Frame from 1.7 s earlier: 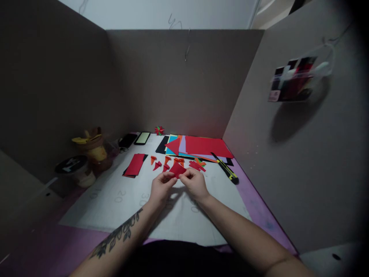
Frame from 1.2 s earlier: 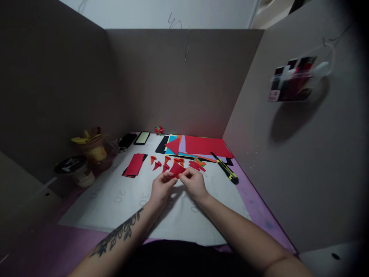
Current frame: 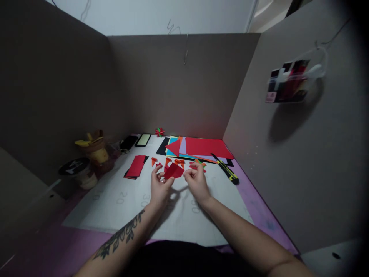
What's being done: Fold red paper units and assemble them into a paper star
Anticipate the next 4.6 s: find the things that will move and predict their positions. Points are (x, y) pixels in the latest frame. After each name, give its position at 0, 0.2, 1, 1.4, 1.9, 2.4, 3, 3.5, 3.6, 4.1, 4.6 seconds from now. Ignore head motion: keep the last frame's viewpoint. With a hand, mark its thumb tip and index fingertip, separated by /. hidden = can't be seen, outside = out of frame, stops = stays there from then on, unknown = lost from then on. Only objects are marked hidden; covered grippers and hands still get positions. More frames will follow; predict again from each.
small folded red paper: (174, 172) (174, 170) (177, 173) (177, 173) (176, 173) (180, 179) (179, 177) (177, 174) (177, 174) (175, 174) (171, 178)
left hand: (174, 177)/(162, 166) (173, 176)/(162, 166) (179, 180)/(170, 170) (179, 181)/(171, 170) (179, 181)/(171, 171) (176, 187)/(180, 181) (177, 184)/(178, 185) (177, 180)/(174, 183) (176, 180)/(173, 183) (174, 179)/(172, 183) (170, 181)/(169, 184)
right hand: (186, 173)/(191, 166) (181, 175)/(183, 171) (179, 177)/(180, 179) (179, 175)/(183, 180) (179, 175)/(180, 178) (182, 183)/(183, 182) (181, 183)/(183, 182) (180, 181)/(182, 178) (179, 181)/(182, 177) (178, 181)/(184, 178) (182, 181)/(179, 179)

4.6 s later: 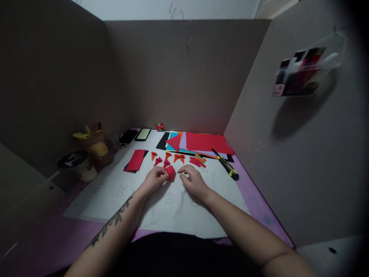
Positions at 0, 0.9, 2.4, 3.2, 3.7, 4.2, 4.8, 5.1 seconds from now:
left hand: (170, 175)/(169, 178) (171, 178)/(168, 180) (168, 177)/(166, 181) (169, 177)/(166, 180) (164, 177)/(163, 175) (160, 175)/(163, 173) (169, 180)/(167, 179) (170, 172)/(169, 175)
right hand: (181, 175)/(178, 174) (179, 186)/(173, 187) (179, 187)/(172, 188) (179, 186)/(171, 187) (176, 187)/(168, 184) (177, 185)/(166, 175) (180, 178)/(174, 170) (178, 175)/(174, 167)

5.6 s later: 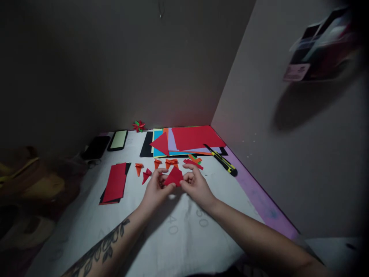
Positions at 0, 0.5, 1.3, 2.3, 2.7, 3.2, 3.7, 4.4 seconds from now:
small folded red paper: (174, 178) (168, 183) (172, 191) (169, 192) (169, 195) (166, 196) (169, 198) (173, 191)
left hand: (176, 183)/(170, 173) (166, 191)/(155, 172) (169, 196)/(167, 193) (165, 195)/(166, 197) (165, 200)/(164, 194) (165, 201)/(165, 181) (168, 203)/(164, 184) (168, 199)/(162, 182)
right hand: (181, 182)/(183, 168) (173, 194)/(177, 179) (174, 194)/(178, 189) (176, 195)/(174, 197) (174, 201)/(171, 197) (176, 199)/(170, 197) (175, 205)/(174, 204) (176, 195)/(182, 195)

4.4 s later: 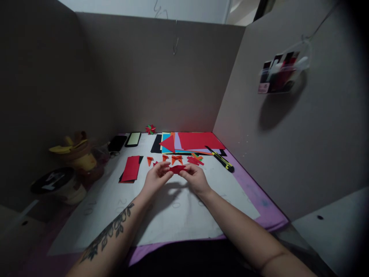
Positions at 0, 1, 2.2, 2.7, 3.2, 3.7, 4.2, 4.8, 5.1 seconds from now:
left hand: (174, 173)/(170, 163) (173, 171)/(173, 170) (174, 183)/(180, 178) (174, 173)/(174, 173) (177, 174)/(175, 173) (175, 175)/(175, 177) stops
right hand: (180, 172)/(185, 173) (180, 174)/(179, 175) (189, 175)/(183, 178) (181, 173)/(180, 172) (181, 173)/(181, 176) (181, 173)/(180, 177) stops

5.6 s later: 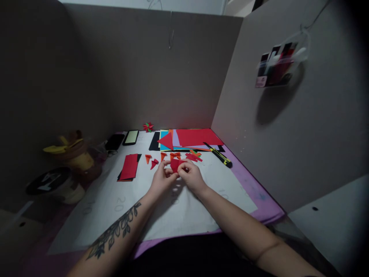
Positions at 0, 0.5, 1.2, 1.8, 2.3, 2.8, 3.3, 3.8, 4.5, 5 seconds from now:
left hand: (178, 174)/(171, 163) (178, 171)/(170, 164) (179, 172)/(171, 165) (180, 173)/(178, 176) (177, 172)/(176, 176) (173, 170)/(173, 172) (172, 168)/(172, 171) (171, 167)/(170, 170) (177, 170)/(170, 165) (176, 171)/(170, 167)
right hand: (180, 170)/(179, 173) (179, 169)/(180, 166) (179, 169)/(186, 160) (180, 166)/(188, 159) (179, 167)/(187, 160) (178, 168)/(185, 161) (177, 169)/(184, 162) (177, 169)/(185, 162) (180, 166)/(189, 160) (179, 167)/(183, 161)

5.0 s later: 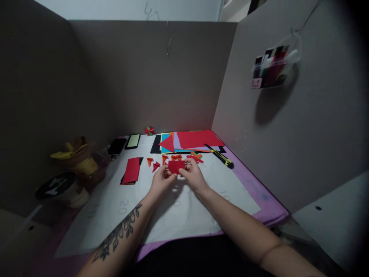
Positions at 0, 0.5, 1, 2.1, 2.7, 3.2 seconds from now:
small folded red paper: (176, 166) (170, 169) (172, 170) (177, 174) (178, 175) (177, 171)
left hand: (177, 174)/(172, 169) (177, 174)/(172, 168) (174, 172)/(169, 165) (175, 173)/(177, 175) (177, 173)/(175, 181) (175, 171)/(171, 179)
right hand: (180, 169)/(184, 163) (180, 171)/(181, 166) (180, 173)/(178, 171) (179, 171)/(179, 174) (182, 167)/(185, 172) (178, 170)/(185, 175)

